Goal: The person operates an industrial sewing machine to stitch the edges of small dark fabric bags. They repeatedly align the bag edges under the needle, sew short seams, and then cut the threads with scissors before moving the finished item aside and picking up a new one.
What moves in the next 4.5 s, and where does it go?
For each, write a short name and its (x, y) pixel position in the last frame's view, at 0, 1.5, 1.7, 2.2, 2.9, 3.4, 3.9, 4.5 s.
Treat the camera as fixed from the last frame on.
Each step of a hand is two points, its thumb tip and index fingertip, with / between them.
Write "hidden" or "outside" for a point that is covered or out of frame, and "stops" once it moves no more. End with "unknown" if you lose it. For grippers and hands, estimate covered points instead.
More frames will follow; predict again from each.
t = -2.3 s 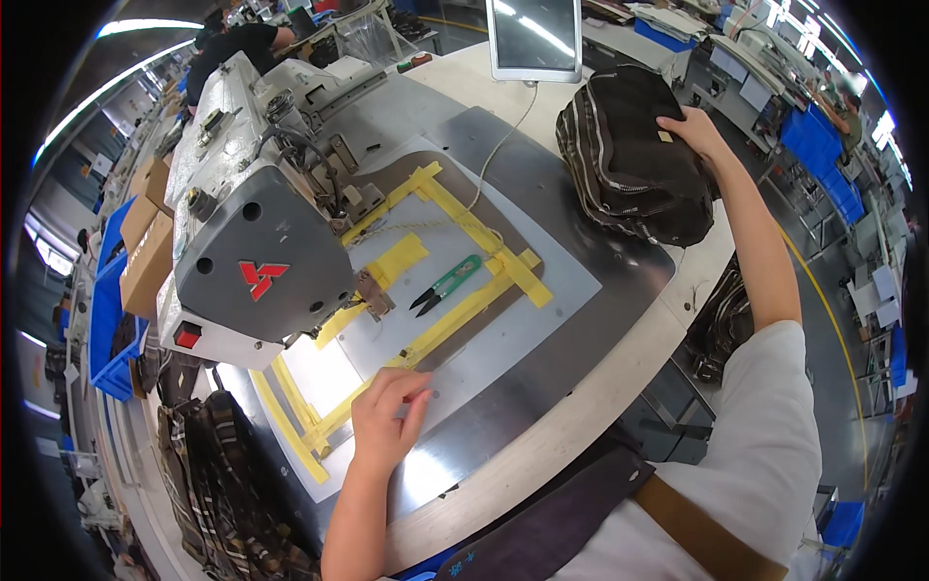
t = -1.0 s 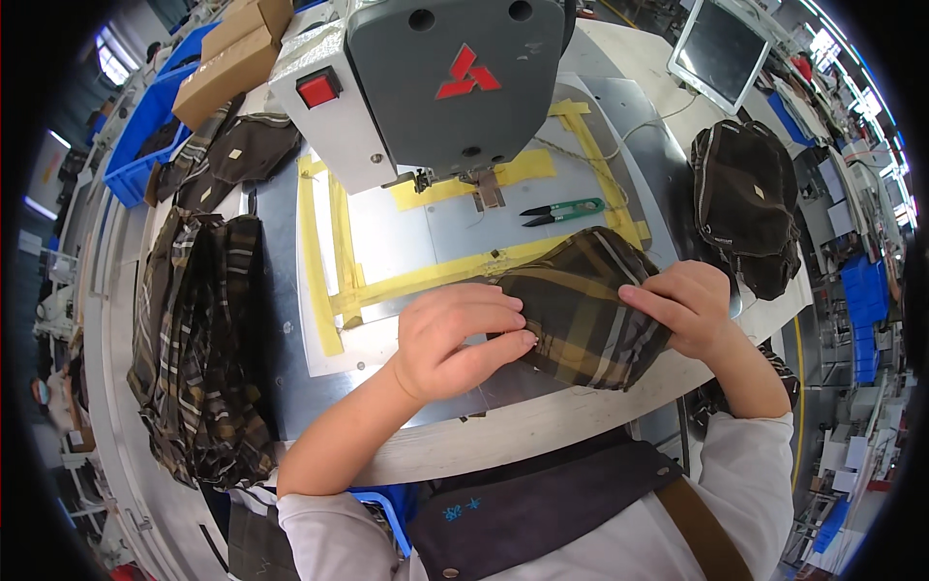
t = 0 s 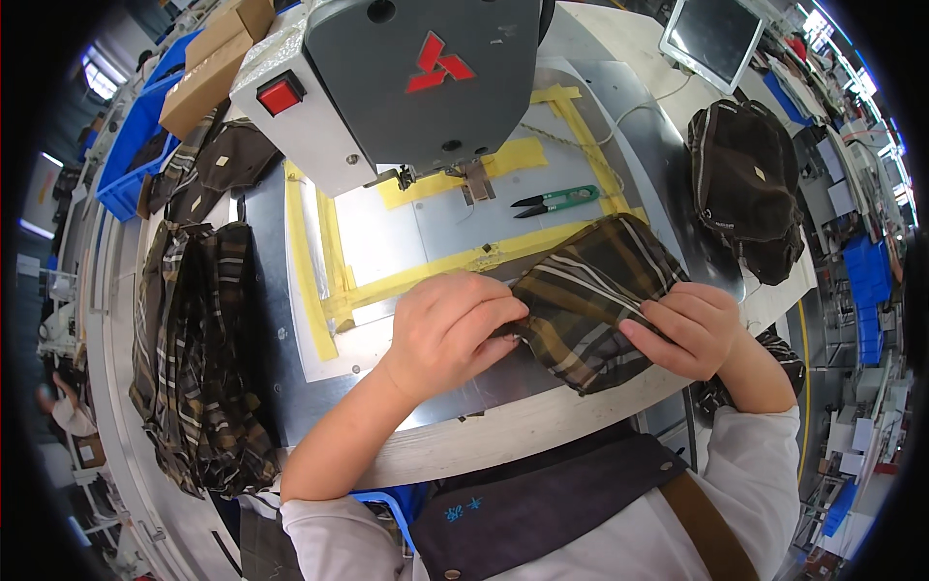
dark zippered pouch with plaid side: (595, 302) (570, 288) (516, 294) (758, 175) stops
dark zippered pouch with plaid side: (171, 352) (171, 352) (171, 352) (171, 352) (171, 352) (158, 327) (310, 262) (540, 355)
green thread snips: (556, 200) (556, 200) (556, 200) (556, 200) (556, 200) (612, 183) stops
left hand: (500, 337)/(516, 306) (508, 330)/(507, 301) (466, 304)/(471, 262) (508, 295)/(520, 280) (271, 300)/(264, 279) (119, 344)/(119, 345) (216, 414)/(212, 396) (472, 299)/(450, 268)
right hand: (644, 327)/(625, 325) (542, 353)/(536, 302) (574, 351)/(569, 289) (786, 156)/(786, 164) (590, 193)/(574, 173) (638, 187)/(629, 171) (476, 327)/(443, 271) (504, 274)/(498, 279)

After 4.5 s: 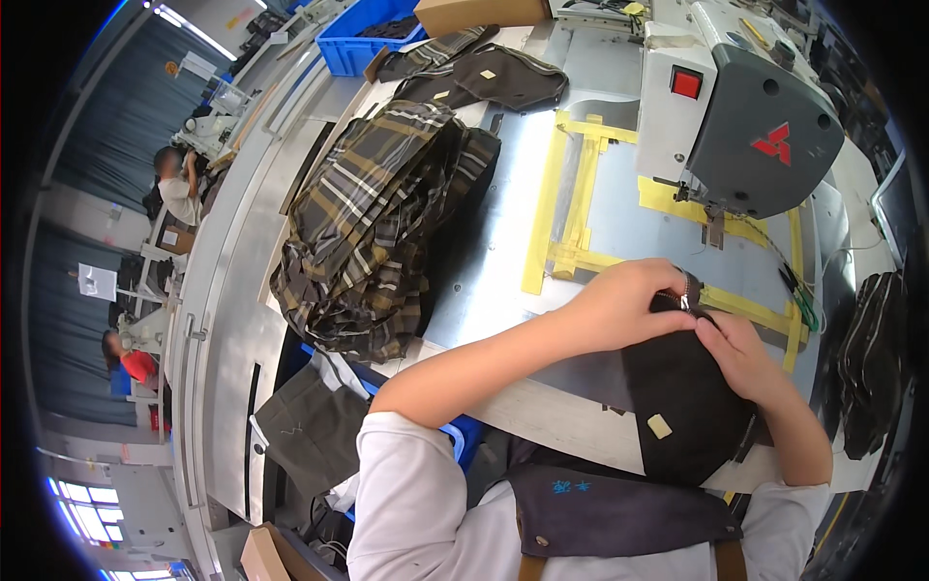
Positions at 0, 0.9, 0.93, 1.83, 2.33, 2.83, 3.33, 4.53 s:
dark zippered pouch with plaid side: (688, 395) (676, 375) (666, 373) (644, 367) (628, 367) stops
left hand: (681, 317)/(678, 283) (696, 282)/(681, 261) (691, 275)/(678, 254) (675, 279)/(674, 266) (668, 293)/(682, 281) (665, 304)/(677, 292) (678, 304)/(686, 295) (676, 292)/(679, 279)
right hand: (709, 314)/(696, 315) (722, 290)/(712, 289) (723, 290)/(713, 289) (696, 283)/(702, 278) (699, 300)/(696, 291) (693, 313)/(695, 307) (695, 302)/(701, 300) (692, 299)/(698, 297)

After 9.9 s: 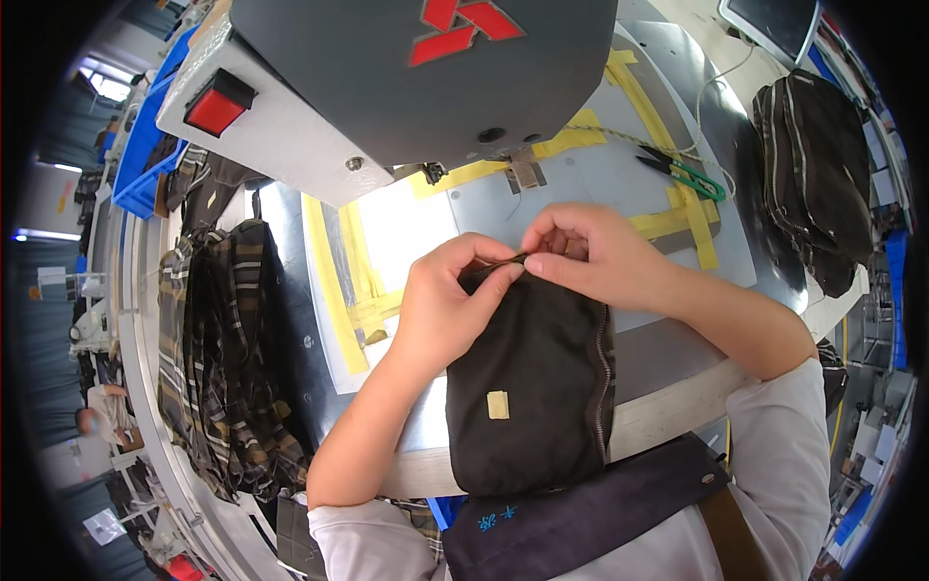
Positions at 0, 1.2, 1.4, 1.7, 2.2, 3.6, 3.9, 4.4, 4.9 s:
dark zippered pouch with plaid side: (530, 379) (529, 372) (541, 357) (551, 339) (550, 311) stops
left hand: (509, 268)/(502, 259) (505, 254)/(497, 245) (506, 231)/(497, 226) (507, 208)/(499, 204) (506, 180)/(491, 173) (516, 230)/(506, 194) (515, 234)/(511, 192) stops
right hand: (531, 266)/(534, 260) (539, 257)/(543, 246) (549, 227)/(551, 216) (548, 199)/(553, 188) (545, 172)/(544, 160) (543, 189)/(529, 176) (547, 174)/(553, 168) (550, 174)/(552, 164) (564, 181)/(558, 164)

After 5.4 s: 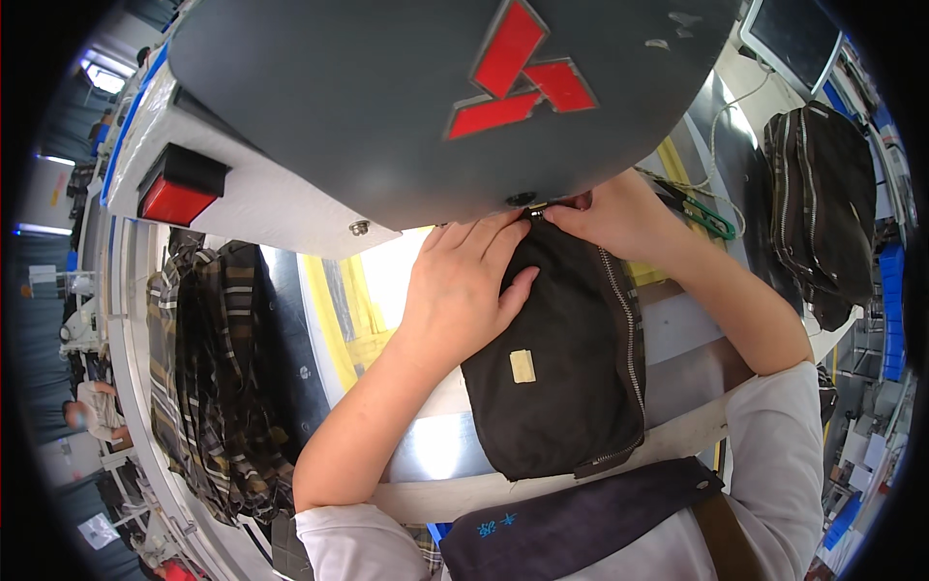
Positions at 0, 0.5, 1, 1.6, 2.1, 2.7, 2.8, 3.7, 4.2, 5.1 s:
left hand: (522, 274)/(522, 227) (520, 270)/(522, 229) (521, 269)/(523, 227) (515, 278)/(519, 227) (514, 279)/(520, 227) (511, 281)/(513, 224) (512, 282)/(513, 226) (507, 265)/(505, 216) (507, 261)/(505, 209) (517, 275)/(511, 226)
right hand: (556, 212)/(551, 194) (559, 205)/(560, 191) (570, 214)/(564, 206) (565, 222)/(549, 207) (570, 249)/(548, 217) (569, 249)/(546, 219) (571, 250)/(547, 219) (571, 237)/(548, 207) (571, 237)/(545, 204) (575, 246)/(549, 212)

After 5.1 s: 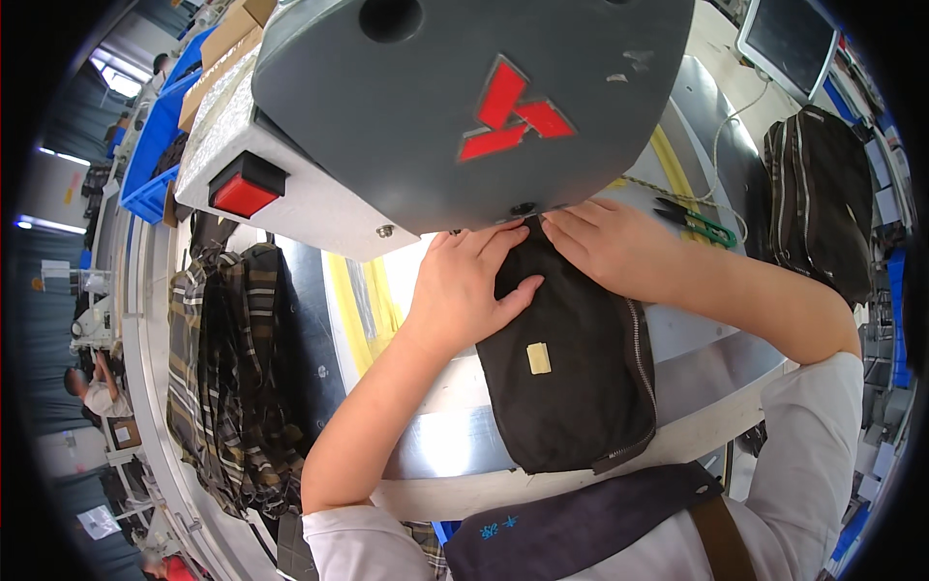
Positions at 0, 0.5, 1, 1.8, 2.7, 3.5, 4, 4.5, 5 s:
dark zippered pouch with plaid side: (568, 346) (568, 341) (563, 337) (535, 389) (530, 439) (536, 434) (532, 405) (549, 411) (594, 400)
green thread snips: (698, 222) (698, 222) (698, 222) (698, 222) (591, 268) (631, 213) stops
left hand: (526, 282)/(521, 237) (524, 273)/(518, 229) (523, 264)/(514, 222) (517, 278)/(508, 261) (534, 357)/(539, 339) (537, 358)/(542, 356) (492, 314)/(489, 310) (506, 356)/(497, 318) (537, 303)/(525, 277)
right hand: (581, 256)/(556, 223) (580, 249)/(556, 218) (578, 244)/(556, 213) (573, 305)/(564, 291) (593, 280)/(602, 260) (593, 355)/(586, 330) (569, 344)/(563, 286) (582, 350)/(571, 308) (557, 299)/(549, 263)

